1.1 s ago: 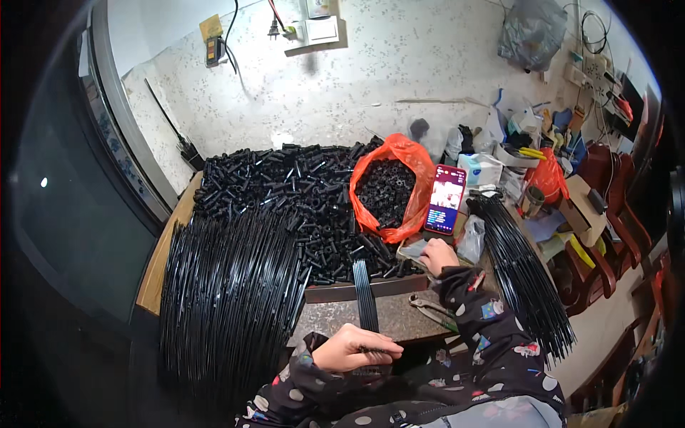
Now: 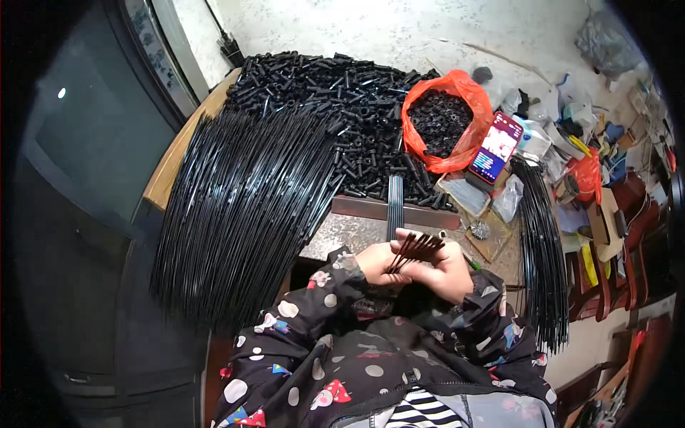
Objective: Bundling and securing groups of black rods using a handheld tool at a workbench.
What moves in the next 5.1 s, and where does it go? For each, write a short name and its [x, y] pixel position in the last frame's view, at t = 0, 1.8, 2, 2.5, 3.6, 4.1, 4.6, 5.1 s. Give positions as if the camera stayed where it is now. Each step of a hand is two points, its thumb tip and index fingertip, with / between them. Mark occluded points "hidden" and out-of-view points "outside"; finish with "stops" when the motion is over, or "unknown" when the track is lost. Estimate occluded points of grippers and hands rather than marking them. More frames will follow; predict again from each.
bundle of black umbrella ribs: [396, 244] [394, 244] [397, 251] [393, 245] [397, 241] [396, 240] [391, 255] [388, 278]
thin metal wire: hidden hidden hidden hidden [432, 257] [433, 265] [418, 304] [408, 328]
left hand: [417, 292]/[426, 273] [415, 295]/[425, 268] [432, 290]/[446, 274] [414, 295]/[428, 282] [434, 277]/[438, 263] [437, 291]/[447, 268] [410, 295]/[413, 252] [391, 322]/[401, 279]
right hand: [415, 270]/[407, 259] [420, 281]/[401, 262] [426, 292]/[402, 237] [460, 219]/[463, 218] [455, 285]/[448, 266] [456, 280]/[447, 274] [438, 311]/[420, 291] [470, 214]/[472, 211]

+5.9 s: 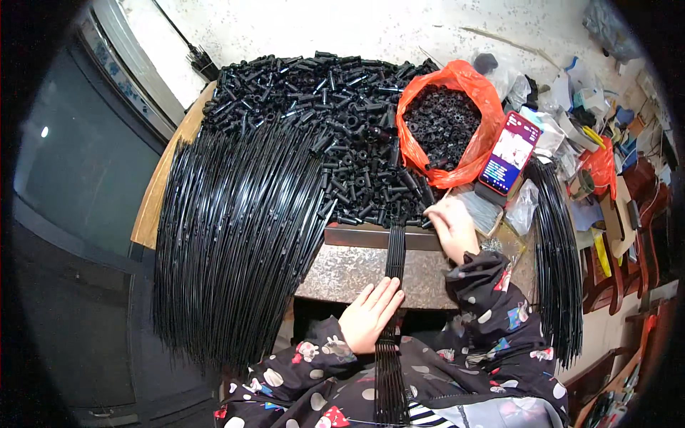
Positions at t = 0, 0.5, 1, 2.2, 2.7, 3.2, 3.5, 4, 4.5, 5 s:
thin metal wire: hidden hidden hidden [371, 380] [385, 403] [385, 408] [388, 408] [393, 411] [397, 414] [392, 396]
thin metal wire: [442, 199] [389, 253] [387, 234] hidden [410, 225] [406, 228] [399, 227] [412, 226] [404, 222] [403, 222]
right hand: [441, 228]/[436, 219] [413, 269]/[408, 259] [406, 264]/[402, 256] [398, 273]/[392, 266] [432, 245]/[426, 238] [433, 249]/[425, 241] [429, 243]/[421, 238] [445, 242]/[440, 235] [434, 238]/[428, 233] [450, 204]/[457, 199]

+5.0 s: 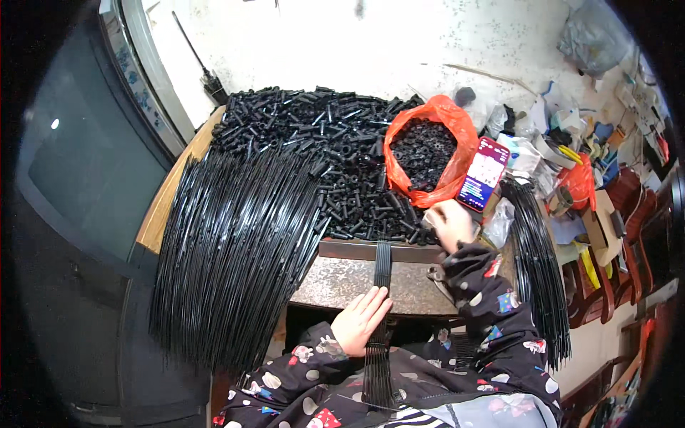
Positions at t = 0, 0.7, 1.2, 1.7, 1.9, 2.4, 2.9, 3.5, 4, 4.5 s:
bundle of black umbrella ribs: [379, 323] [377, 327] [376, 330] [376, 328] [377, 328] [377, 328] [377, 329] [379, 317] [460, 345] [315, 266]
thin metal wire: [380, 408] [375, 387] [372, 408] [380, 407] [383, 405] [386, 403] [389, 401] [383, 330] hidden hidden
thin metal wire: [386, 246] [385, 246] [377, 251] [385, 250] [385, 249] [382, 250] [387, 251] [380, 248] [400, 259] [421, 271]
left hand: [391, 353]/[392, 311] [385, 360]/[392, 318] stops
right hand: [428, 227]/[435, 223] [423, 263]/[413, 253] [416, 265]/[409, 258] [419, 263]/[412, 258] [420, 263]/[414, 258] [415, 262]/[409, 257] [428, 261]/[422, 255] [403, 359]/[373, 339] [598, 379]/[581, 385] [421, 271]/[400, 283]

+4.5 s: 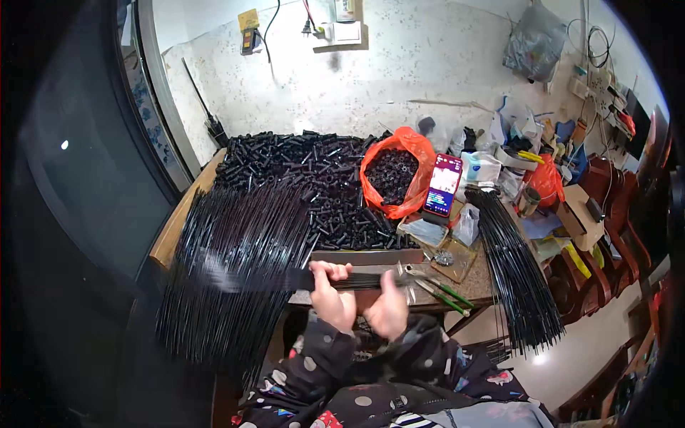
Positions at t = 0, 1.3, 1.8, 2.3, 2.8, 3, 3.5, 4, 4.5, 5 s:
bundle of black umbrella ribs: [310, 279] [371, 351] [372, 351] [375, 363] [375, 379] [378, 384] [376, 378] [373, 377] stops
thin metal wire: [405, 278] [374, 302] [377, 302] [383, 299] [377, 313] [377, 308] [381, 306] [378, 303] [390, 308] [387, 309]
long black plastic runner sleeve: hidden hidden [305, 185] [315, 229] [329, 284] [327, 295] [327, 298] [338, 273] [338, 312] [338, 310]
left hand: [326, 271]/[344, 279] [347, 224]/[334, 212] [322, 199]/[320, 192] [345, 257]/[347, 254] [347, 295]/[343, 288] [346, 307]/[344, 302] [352, 309]/[350, 306] [366, 275]/[370, 276] [366, 324]/[371, 314] [372, 328]/[373, 320]
right hand: [406, 281]/[388, 292] [384, 314]/[377, 317] [384, 314]/[376, 318] [386, 310]/[382, 311] [390, 323]/[386, 324] [390, 320]/[386, 319] [393, 313]/[387, 316] [384, 315]/[378, 316] [393, 319]/[394, 317] [387, 324]/[392, 317]

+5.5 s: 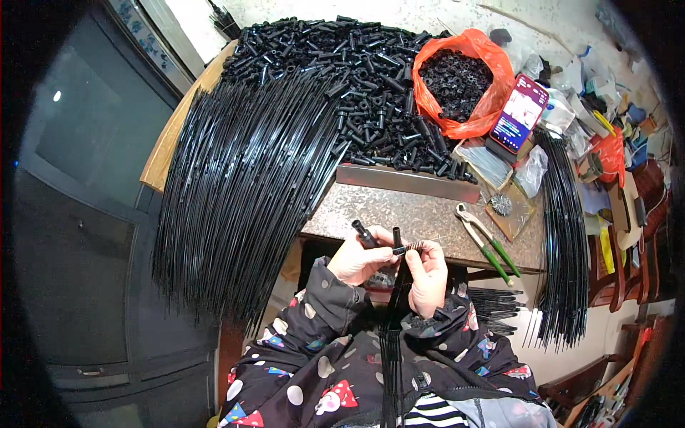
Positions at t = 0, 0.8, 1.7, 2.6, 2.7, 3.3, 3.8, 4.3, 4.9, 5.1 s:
thin metal wire: [418, 245] [413, 244] [410, 241] [401, 246] [396, 256] [397, 247] [400, 247] [398, 249] hidden hidden
long black plastic runner sleeve: [364, 233] [360, 234] [368, 240] [362, 246] [352, 250] [349, 212] [395, 215] [394, 222] [394, 219] [386, 225]
short black plastic notch cap: [398, 242] [397, 239] [398, 235] [391, 242] [387, 253] [389, 242] [395, 247] [392, 250] [397, 247] [391, 252]
left hand: [399, 262]/[402, 249] [397, 255]/[401, 242] [403, 260]/[403, 247] [388, 260]/[392, 253] [387, 271]/[390, 263] [387, 227]/[401, 216] [407, 239]/[413, 224] [399, 246]/[407, 228] [412, 241]/[394, 235] [407, 249]/[394, 244]
right hand: [415, 264]/[424, 255] [414, 262]/[420, 254] [413, 260]/[413, 259] [408, 270]/[392, 264] [406, 275]/[389, 269] [403, 266]/[398, 266] [405, 268]/[402, 269] [406, 271]/[399, 271] [405, 265]/[399, 262] [402, 273]/[393, 268]

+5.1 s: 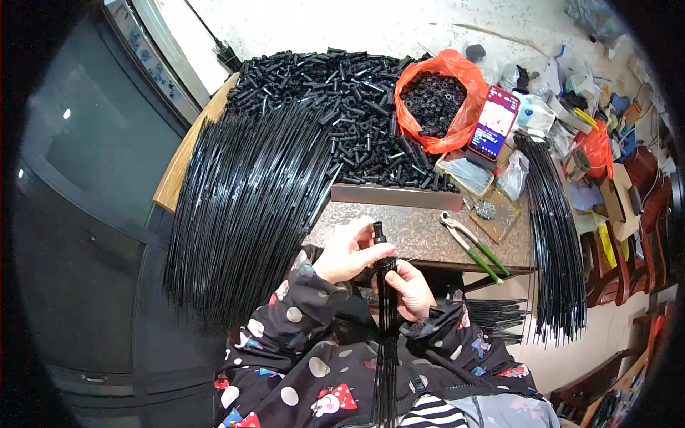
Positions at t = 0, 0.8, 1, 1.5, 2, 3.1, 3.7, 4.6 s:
bundle of black umbrella ribs: [387, 342] [389, 345] [390, 348] [391, 346] [390, 351] [387, 343] [389, 346] [391, 295]
thin metal wire: hidden hidden [394, 272] [408, 273] [413, 280] [402, 273] [405, 274] hidden
long black plastic runner sleeve: [380, 240] [381, 241] [390, 250] [411, 248] [407, 259] [390, 256] [396, 257] [395, 237]
short black plastic notch cap: [385, 264] [386, 266] [391, 272] [409, 271] [404, 284] [391, 279] [395, 281] hidden
left hand: [399, 259]/[387, 256] [394, 262]/[387, 253] [394, 282]/[399, 261] [414, 290]/[413, 267] [398, 288]/[397, 288] [386, 289]/[387, 287] [389, 284]/[387, 282] [405, 283]/[397, 248]
right hand: [397, 283]/[389, 279] [394, 286]/[390, 282] [402, 285]/[399, 284] [422, 285]/[412, 274] [417, 295]/[407, 290] [404, 296]/[395, 292] [410, 298]/[398, 289] [400, 274]/[403, 264]

